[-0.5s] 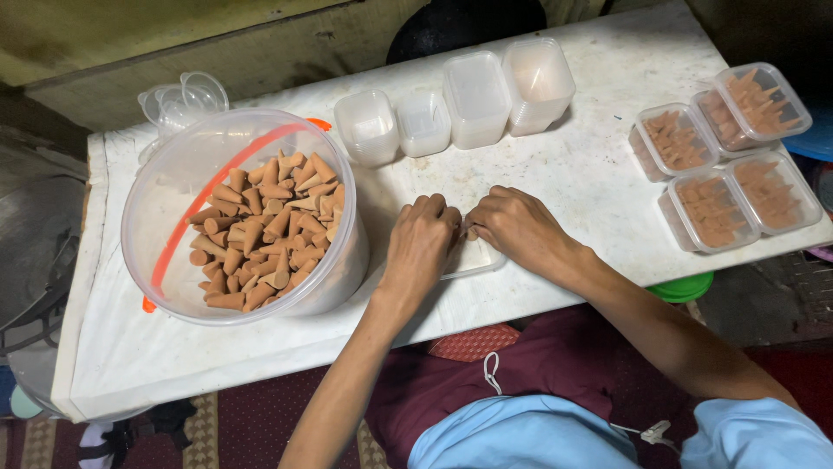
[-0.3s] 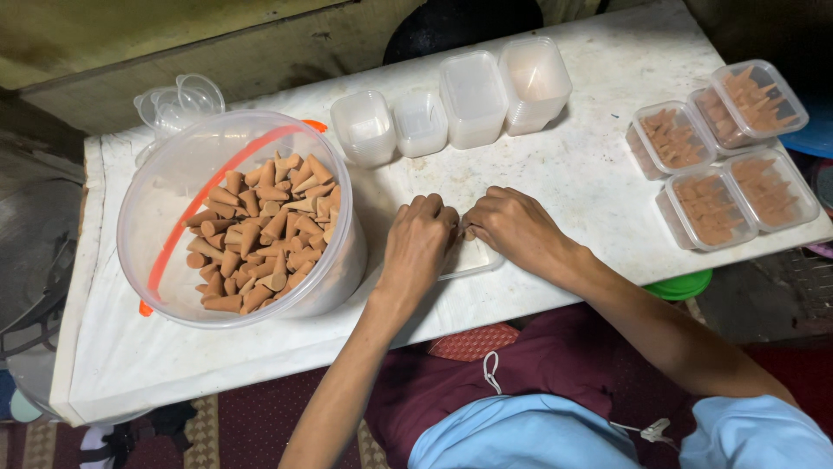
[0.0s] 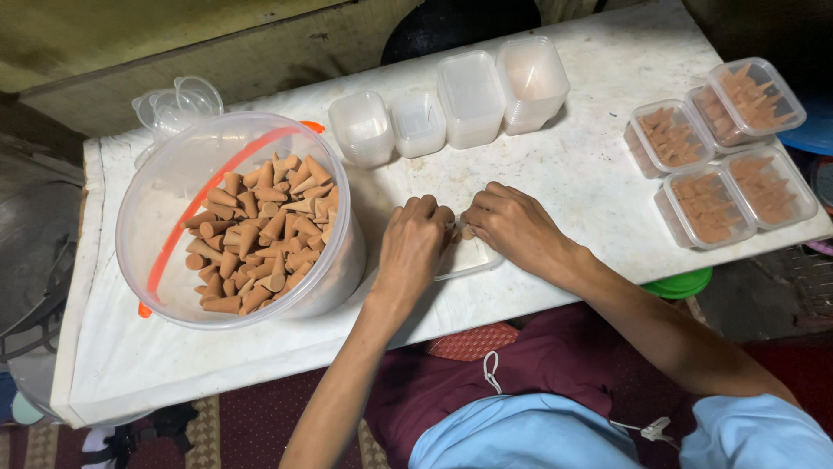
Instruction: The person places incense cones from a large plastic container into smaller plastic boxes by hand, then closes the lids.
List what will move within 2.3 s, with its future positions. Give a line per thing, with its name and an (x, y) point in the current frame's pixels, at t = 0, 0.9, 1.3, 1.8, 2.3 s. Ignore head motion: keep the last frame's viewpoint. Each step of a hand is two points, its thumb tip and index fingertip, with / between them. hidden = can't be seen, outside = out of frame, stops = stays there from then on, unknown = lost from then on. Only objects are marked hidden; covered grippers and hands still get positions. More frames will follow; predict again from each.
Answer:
left hand: (451, 232)/(446, 224) (338, 254)/(360, 229) (185, 236)/(204, 220) (202, 243)/(212, 225) (221, 260)/(225, 227)
right hand: (472, 226)/(473, 227) (356, 165)/(357, 160) (292, 185)/(291, 205) (297, 199)/(297, 200) (289, 176)/(279, 167)

